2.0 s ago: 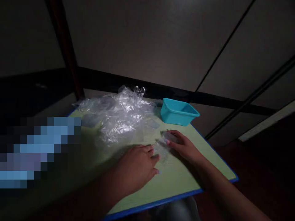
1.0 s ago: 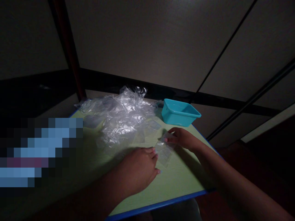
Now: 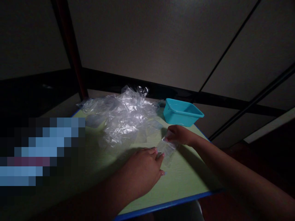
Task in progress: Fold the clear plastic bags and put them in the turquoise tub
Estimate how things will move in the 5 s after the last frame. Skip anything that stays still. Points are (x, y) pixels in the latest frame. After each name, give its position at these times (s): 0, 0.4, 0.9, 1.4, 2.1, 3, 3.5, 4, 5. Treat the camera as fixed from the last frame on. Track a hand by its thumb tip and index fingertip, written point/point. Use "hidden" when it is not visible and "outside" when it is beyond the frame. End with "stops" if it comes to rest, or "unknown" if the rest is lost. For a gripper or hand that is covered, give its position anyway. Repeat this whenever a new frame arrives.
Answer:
left hand: (162, 172)/(164, 155) (164, 173)/(164, 156) (165, 174)/(163, 159) (166, 180)/(165, 162) (166, 180)/(165, 161) (164, 176)/(166, 151) (164, 173)/(162, 154) (162, 171)/(162, 153) (163, 170)/(167, 159)
right hand: (166, 139)/(170, 138) (168, 139)/(168, 135) (168, 143)/(167, 143) (177, 158)/(167, 143) (173, 160)/(164, 149) (172, 185)/(161, 153) (181, 203)/(167, 161) (179, 205)/(164, 162) (170, 179)/(160, 152)

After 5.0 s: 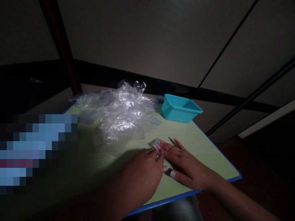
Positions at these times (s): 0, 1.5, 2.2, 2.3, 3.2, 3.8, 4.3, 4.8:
left hand: (161, 166)/(166, 155) (165, 160)/(164, 142) (170, 176)/(168, 159) (171, 181)/(168, 160) (173, 194)/(170, 160) (172, 189)/(171, 158) (171, 187)/(170, 158) (170, 185)/(169, 156)
right hand: (169, 175)/(158, 149) (167, 178)/(156, 154) (174, 164)/(165, 142) (169, 162)/(160, 142) (162, 152)/(156, 135) (173, 156)/(170, 136) (169, 156)/(165, 138) (173, 175)/(164, 151)

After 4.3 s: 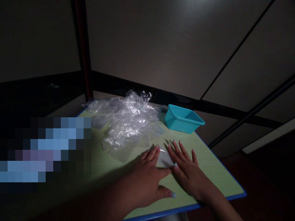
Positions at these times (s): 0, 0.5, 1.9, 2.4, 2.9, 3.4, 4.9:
left hand: (175, 198)/(174, 168) (175, 196)/(173, 166) (179, 181)/(177, 158) (176, 172)/(171, 152) (158, 153)/(162, 142) (161, 161)/(165, 145) (163, 145)/(161, 136)
right hand: (172, 166)/(169, 148) (177, 186)/(168, 160) (173, 195)/(164, 170) (173, 196)/(164, 173) (175, 195)/(165, 169) (177, 150)/(176, 151) (166, 149)/(171, 156)

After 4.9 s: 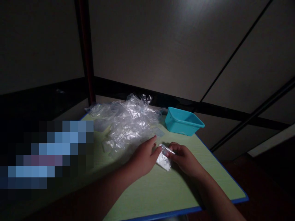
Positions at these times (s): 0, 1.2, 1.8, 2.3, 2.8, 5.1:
small folded clear plastic bag: (165, 158) (168, 140) (172, 143) (179, 141) (227, 150) (197, 160)
left hand: (162, 148)/(160, 139) (164, 142)/(165, 143) (168, 144)/(169, 147) unknown
right hand: (165, 152)/(170, 158) (171, 148)/(164, 144) (168, 149)/(162, 148) (175, 145)/(169, 143) (219, 155)/(207, 152) (199, 160)/(193, 151)

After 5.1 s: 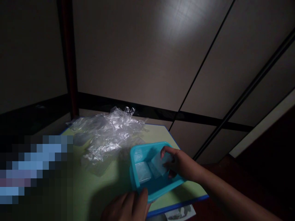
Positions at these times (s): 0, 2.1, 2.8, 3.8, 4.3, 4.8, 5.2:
small folded clear plastic bag: (160, 165) (156, 171) (156, 171) hidden hidden hidden hidden
turquoise plastic tub: hidden (156, 170) (170, 134) (162, 131) stops
crinkled clear plastic bag: hidden hidden (113, 149) (116, 144) (121, 151) (118, 155) (121, 155)
right hand: (165, 164)/(161, 157) (165, 207)/(156, 187) (171, 140)/(169, 138) (134, 136)/(132, 142) (132, 142)/(123, 147) (136, 138)/(128, 140) (144, 134)/(137, 128)

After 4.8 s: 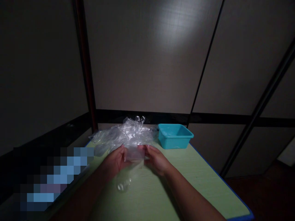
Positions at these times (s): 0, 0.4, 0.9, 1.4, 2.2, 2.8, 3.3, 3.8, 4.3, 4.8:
crinkled clear plastic bag: (132, 163) (134, 163) (138, 158) (140, 170) (139, 171) (140, 164) (142, 162) (142, 161) (141, 167) (141, 166)
left hand: (127, 145)/(126, 155) (136, 156)/(136, 156) (137, 161)/(137, 163) (137, 175)/(137, 176) (136, 170)/(135, 168) (131, 157)/(131, 156) (130, 178)/(127, 172) (130, 175)/(126, 173) (130, 182)/(120, 181) (143, 175)/(145, 165)
right hand: (147, 145)/(140, 147) (155, 140)/(147, 135) (159, 138)/(153, 133) (155, 139)/(154, 141) (151, 153)/(152, 152) (156, 155)/(158, 152) unknown

